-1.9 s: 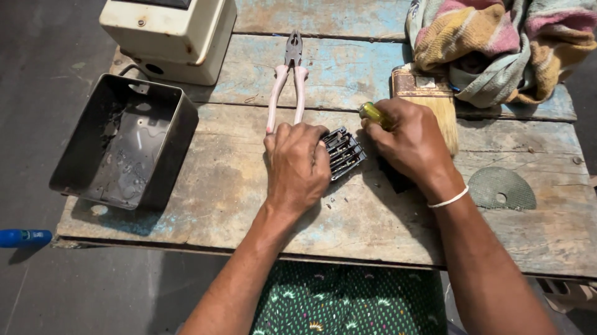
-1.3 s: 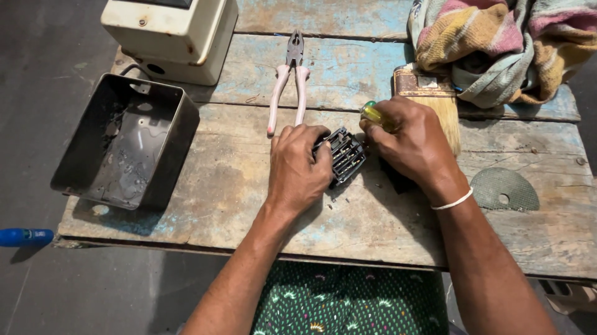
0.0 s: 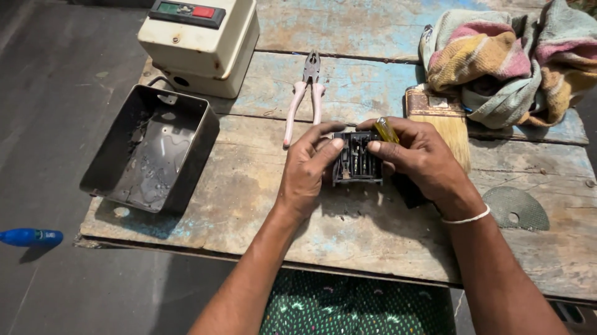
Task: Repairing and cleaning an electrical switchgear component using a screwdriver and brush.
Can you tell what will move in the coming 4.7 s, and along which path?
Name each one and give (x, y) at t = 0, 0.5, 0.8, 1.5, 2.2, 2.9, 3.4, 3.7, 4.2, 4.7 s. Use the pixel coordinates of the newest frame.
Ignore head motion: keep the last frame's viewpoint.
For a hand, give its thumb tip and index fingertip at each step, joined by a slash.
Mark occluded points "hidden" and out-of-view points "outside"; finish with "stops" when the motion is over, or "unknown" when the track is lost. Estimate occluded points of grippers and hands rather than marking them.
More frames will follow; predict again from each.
black switchgear contact block: (357, 158) (350, 148) (346, 143) (343, 140) (343, 140) (342, 141) (343, 141) (342, 140) (337, 141) (341, 145)
yellow-handled screwdriver: (388, 133) (413, 131) (440, 109) (390, 135) (386, 138) (386, 138) (385, 138) (399, 131) (387, 140) (375, 148)
left hand: (342, 142)/(345, 129) (328, 135)/(334, 132) (324, 136)/(324, 130) (322, 136)/(322, 129) (321, 136)/(321, 128) (321, 135)/(323, 125) (321, 135)/(322, 124) (320, 134)/(321, 122) (314, 136)/(318, 122) (322, 135)/(324, 117)
right hand: (372, 147)/(362, 132) (419, 100)/(401, 118) (481, 85)/(455, 100) (402, 121)/(401, 116) (396, 125)/(398, 120) (395, 123)/(397, 119) (394, 124)/(397, 125) (415, 117)/(408, 116) (363, 142)/(373, 126) (352, 166)/(355, 137)

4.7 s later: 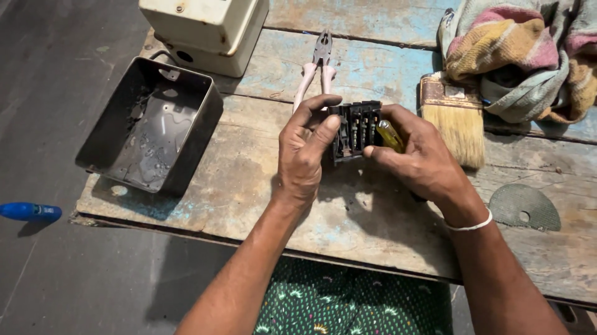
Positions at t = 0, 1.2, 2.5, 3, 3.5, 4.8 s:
black switchgear contact block: (355, 131) (371, 102) (349, 103) (346, 100) (349, 101) (351, 102)
yellow-handled screwdriver: (391, 137) (406, 128) (430, 130) (399, 143) (387, 159) (392, 163)
left hand: (337, 119)/(340, 101) (372, 154)/(367, 124) (312, 111)/(340, 92) (313, 112)/(331, 101) (318, 113)/(334, 96) (316, 115)/(330, 97)
right hand: (365, 154)/(369, 123) (377, 132)/(392, 108) (463, 132)/(439, 121) (410, 151)/(407, 131) (382, 166)/(380, 147) (390, 173)/(386, 156)

